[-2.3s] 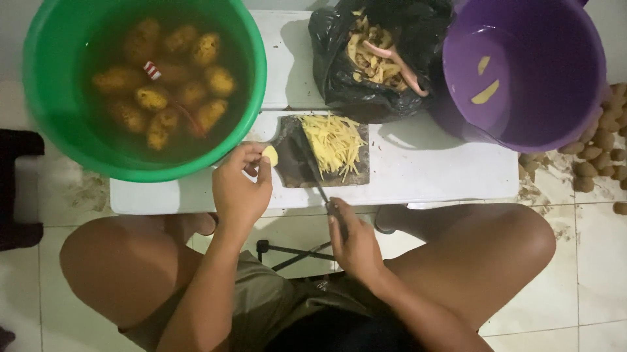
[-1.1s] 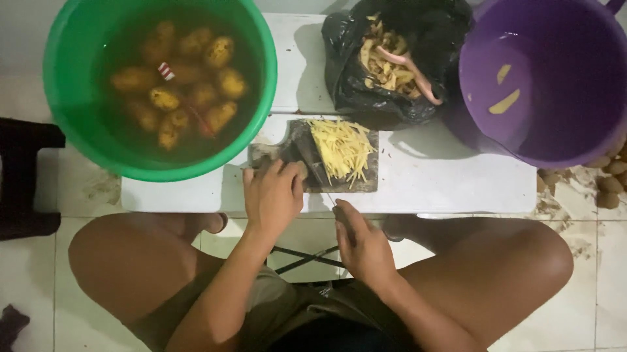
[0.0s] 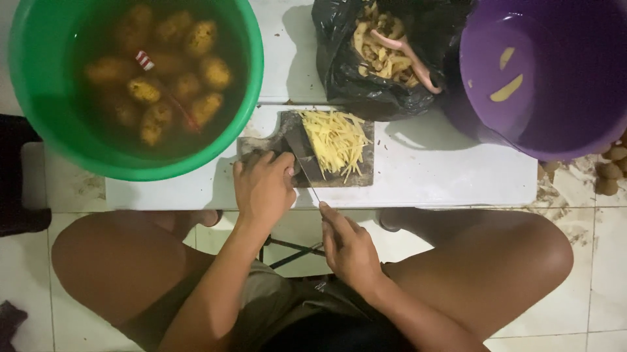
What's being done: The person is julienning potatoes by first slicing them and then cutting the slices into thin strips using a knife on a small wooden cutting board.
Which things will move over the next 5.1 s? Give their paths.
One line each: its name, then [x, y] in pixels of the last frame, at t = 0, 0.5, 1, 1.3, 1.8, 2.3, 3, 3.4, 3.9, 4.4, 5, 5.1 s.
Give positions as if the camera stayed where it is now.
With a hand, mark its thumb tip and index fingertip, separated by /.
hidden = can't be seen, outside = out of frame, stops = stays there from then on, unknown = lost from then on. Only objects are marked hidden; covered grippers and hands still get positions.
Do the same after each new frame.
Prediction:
right hand: [327, 229]/[322, 205] [333, 234]/[327, 214] [329, 233]/[324, 213] [333, 233]/[324, 214] [327, 233]/[323, 215] [327, 234]/[325, 213] [325, 234]/[323, 212] [325, 232]/[322, 211] [333, 234]/[329, 214] [327, 236]/[324, 215] stops

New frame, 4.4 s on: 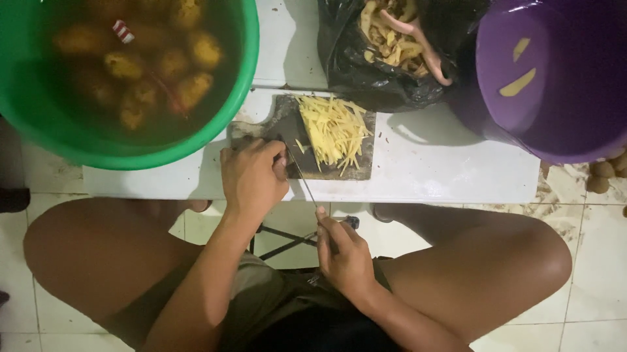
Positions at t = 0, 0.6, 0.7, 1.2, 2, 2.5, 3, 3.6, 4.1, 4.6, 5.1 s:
kitchen knife: [308, 188] [309, 186] [309, 183] [306, 186] [304, 187] [303, 189] [329, 192] [315, 190] [306, 189] stops
right hand: [321, 232]/[320, 211] [323, 233]/[320, 213] [324, 234]/[321, 214] [320, 233]/[317, 214] [319, 232]/[315, 213] [320, 234]/[313, 219] [337, 236]/[343, 213] [328, 236]/[329, 212] [323, 235]/[317, 211] [317, 232]/[324, 218] [315, 231]/[326, 219]

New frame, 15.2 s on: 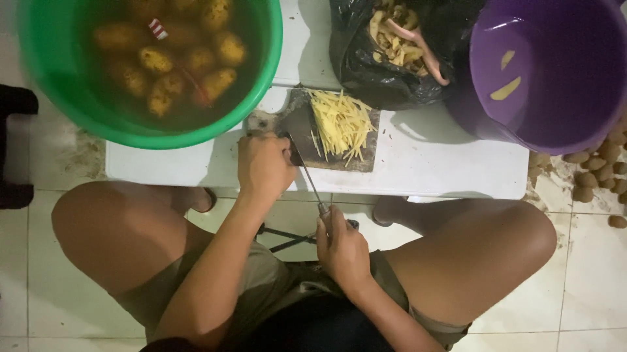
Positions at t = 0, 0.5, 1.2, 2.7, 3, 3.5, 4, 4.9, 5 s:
left hand: [283, 160]/[288, 163] [287, 152]/[288, 160] [282, 152]/[288, 161] [281, 150]/[291, 154] [281, 149]/[286, 147] [279, 151]/[286, 149] [283, 152]/[284, 145] [275, 177]/[294, 152] [277, 179]/[296, 149]
right hand: [320, 225]/[329, 210] [330, 226]/[340, 212] [319, 224]/[328, 210] [328, 225]/[335, 214] [324, 226]/[332, 217] [321, 227]/[331, 211] [326, 233]/[334, 219] [341, 210]/[340, 196] [340, 210]/[339, 197]

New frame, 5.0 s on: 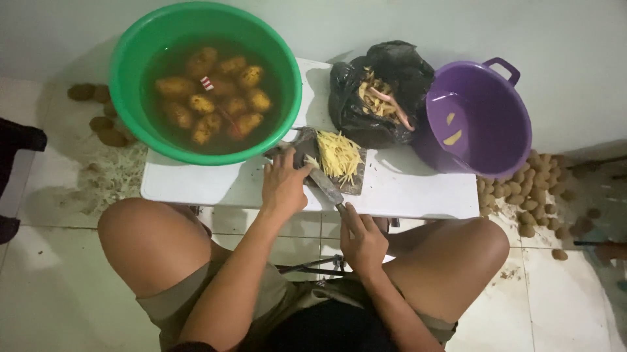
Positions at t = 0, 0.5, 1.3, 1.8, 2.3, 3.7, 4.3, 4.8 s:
kitchen knife: [332, 194] [335, 188] [336, 197] [345, 193] [357, 190] [386, 121] [400, 132] [397, 133]
left hand: [296, 191]/[311, 170] [297, 182]/[304, 155] [298, 181]/[302, 149] [314, 188]/[325, 158] [312, 185]/[324, 151] [336, 175]/[330, 162] [335, 171]/[332, 162] [335, 170]/[336, 166]
right hand: [345, 218]/[345, 205] [350, 218]/[352, 204] [347, 226]/[341, 238] [355, 222]/[347, 220] [364, 221]/[355, 219] [402, 143]/[402, 131] [417, 156]/[415, 146] [412, 157]/[411, 147]

